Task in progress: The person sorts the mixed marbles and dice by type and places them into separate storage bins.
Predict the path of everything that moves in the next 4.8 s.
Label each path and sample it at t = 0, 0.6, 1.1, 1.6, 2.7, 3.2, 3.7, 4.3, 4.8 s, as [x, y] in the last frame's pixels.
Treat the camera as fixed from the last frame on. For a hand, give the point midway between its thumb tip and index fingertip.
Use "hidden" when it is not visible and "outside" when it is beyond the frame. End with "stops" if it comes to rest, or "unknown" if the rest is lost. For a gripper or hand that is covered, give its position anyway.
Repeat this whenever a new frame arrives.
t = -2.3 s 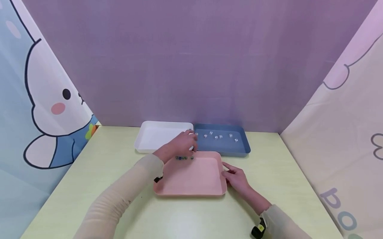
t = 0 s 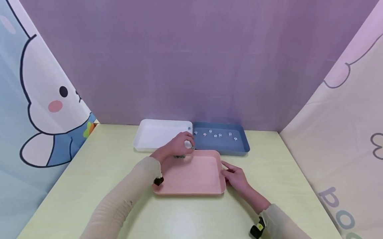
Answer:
green glass marble: [193, 148] [189, 138] [186, 135] [190, 137] hidden hidden hidden hidden hidden
left hand: [192, 149] [187, 139] [186, 136] [188, 138] [190, 139] [189, 147] [183, 155] stops

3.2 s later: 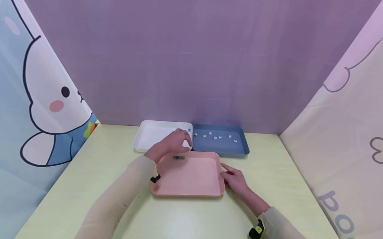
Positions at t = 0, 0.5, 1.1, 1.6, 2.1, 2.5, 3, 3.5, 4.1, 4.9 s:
yellow-green glass marble: [183, 157] [183, 157] hidden hidden hidden [189, 150] [188, 137] [189, 136] [191, 137] hidden
left hand: [189, 148] [183, 156] [182, 157] [183, 157] [186, 156] [188, 151] [187, 139] [188, 136] [190, 138] [190, 140]

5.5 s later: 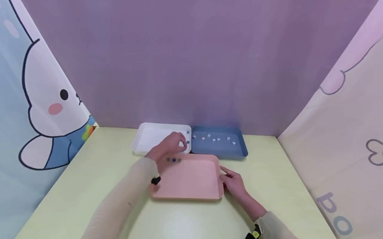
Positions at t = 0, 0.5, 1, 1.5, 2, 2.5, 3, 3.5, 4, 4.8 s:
teal glass marble: [179, 160] [179, 160] [182, 158] [184, 156] [187, 154] [185, 143] [187, 138] [188, 140] hidden hidden
left hand: [185, 148] [181, 157] [179, 158] [177, 158] [185, 157] [184, 144] [186, 139] [187, 141] [187, 142] [176, 149]

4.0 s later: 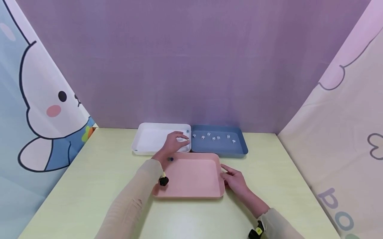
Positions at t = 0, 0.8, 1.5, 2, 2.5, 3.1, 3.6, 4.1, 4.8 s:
dark blue glass marble: [172, 159] [172, 159] [175, 160] [178, 161] [183, 159] [191, 156] [190, 142] stops
left hand: [187, 141] [176, 148] [170, 154] [175, 157] [179, 157] [189, 158] [189, 146] [187, 140] [188, 142]

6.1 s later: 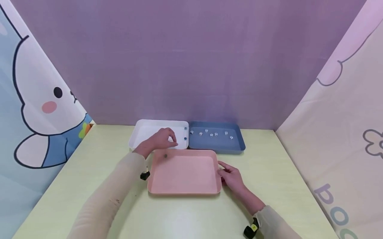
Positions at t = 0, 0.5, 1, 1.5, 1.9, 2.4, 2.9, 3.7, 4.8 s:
green glass marble: [166, 155] [166, 155] [166, 155] [169, 156] [171, 156] [177, 156] hidden hidden [185, 141]
left hand: [175, 144] [165, 153] [162, 156] [164, 152] [167, 155] [172, 155] [177, 152] [179, 153] [185, 144]

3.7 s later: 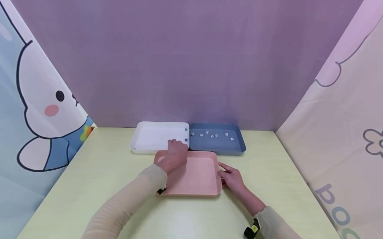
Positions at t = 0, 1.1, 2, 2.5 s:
left hand: [180, 154] [185, 145] [185, 137] [186, 137]

